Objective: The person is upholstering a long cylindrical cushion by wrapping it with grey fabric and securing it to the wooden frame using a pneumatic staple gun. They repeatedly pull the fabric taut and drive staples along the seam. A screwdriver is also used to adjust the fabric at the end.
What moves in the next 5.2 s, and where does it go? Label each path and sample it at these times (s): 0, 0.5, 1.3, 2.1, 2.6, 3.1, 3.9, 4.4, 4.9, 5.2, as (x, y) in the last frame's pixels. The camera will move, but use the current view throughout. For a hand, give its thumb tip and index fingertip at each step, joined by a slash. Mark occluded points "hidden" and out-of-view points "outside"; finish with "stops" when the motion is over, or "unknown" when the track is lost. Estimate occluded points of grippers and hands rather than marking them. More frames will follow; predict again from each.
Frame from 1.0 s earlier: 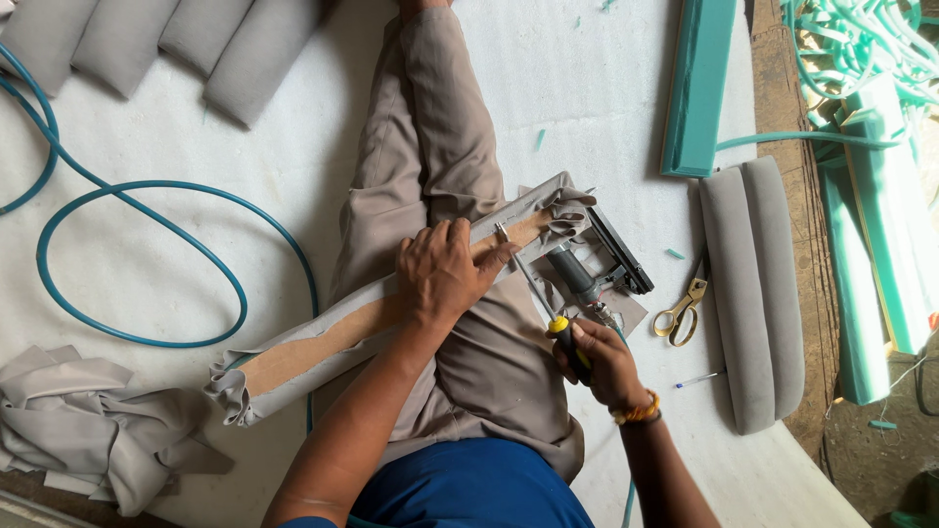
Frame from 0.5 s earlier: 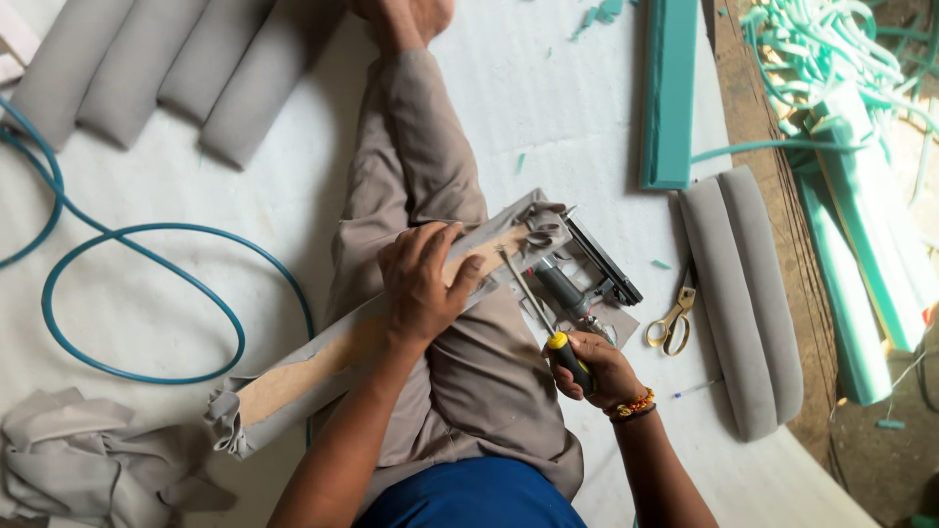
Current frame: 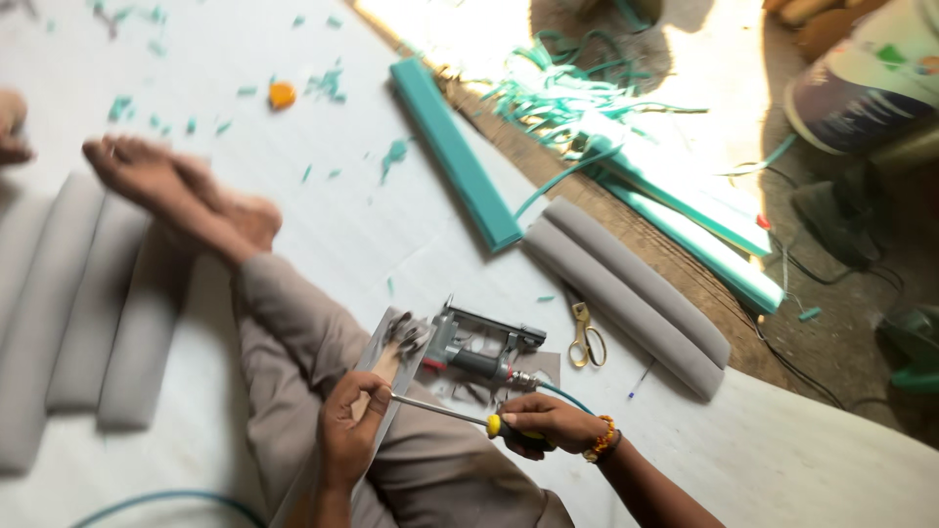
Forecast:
grey fabric-wrapped wooden panel: (352, 433) (366, 442) (374, 489) (399, 441) (378, 422) (378, 415) (385, 450) (388, 436) stops
yellow and black screwdriver: (490, 425) (582, 364) (601, 372) stops
grey and red pneumatic staple gun: (481, 349) (481, 349) (481, 349) (481, 349) (481, 349) (481, 349) (503, 349) (498, 327) (430, 340) (442, 332)
left hand: (385, 388)/(382, 392) (607, 393)/(616, 323) (379, 491)/(356, 433) (356, 376)/(362, 343) (351, 393)/(349, 363) (373, 387)/(347, 352) (390, 392)/(391, 357) (393, 392)/(401, 365) (402, 395)/(414, 378) (396, 390)/(404, 364)
right hand: (508, 417)/(503, 438) (585, 371)/(576, 377) (527, 339)/(526, 323) (362, 282)/(370, 311) (338, 292)/(362, 317) (334, 295)/(360, 319) (525, 390)/(527, 360) (529, 360)/(527, 340) (473, 362)/(465, 349) (486, 354)/(478, 342)

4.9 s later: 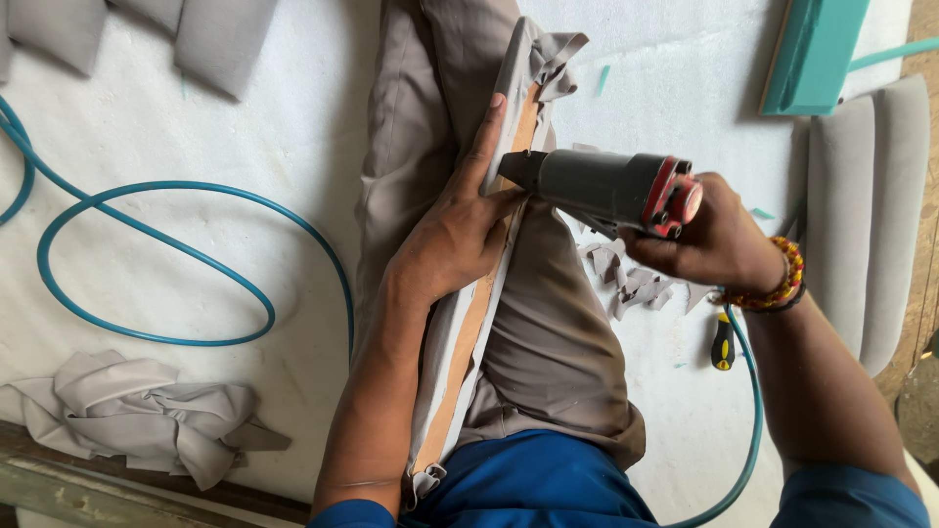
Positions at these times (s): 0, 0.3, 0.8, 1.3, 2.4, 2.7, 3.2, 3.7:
grey fabric-wrapped wooden panel: (487, 267) (484, 267) (485, 260) (483, 249) (487, 238) (489, 235) (500, 239) (501, 216)
grey and red pneumatic staple gun: (613, 191) (632, 187) (597, 213) (627, 232) (583, 231) (580, 257) (720, 195) (657, 210)
left hand: (508, 212)/(534, 200) (505, 203)/(539, 179) (489, 207)/(483, 112) (497, 269)/(462, 150) (482, 255)/(470, 163) (512, 265)/(472, 158) (507, 287)/(438, 180) (494, 283)/(466, 207)
right hand: (628, 243)/(631, 218) (648, 240)/(649, 217) (624, 267)/(624, 238) (646, 274)/(653, 218) (615, 284)/(615, 254) (612, 307)/(607, 270) (716, 254)/(754, 215) (668, 155)/(688, 128)

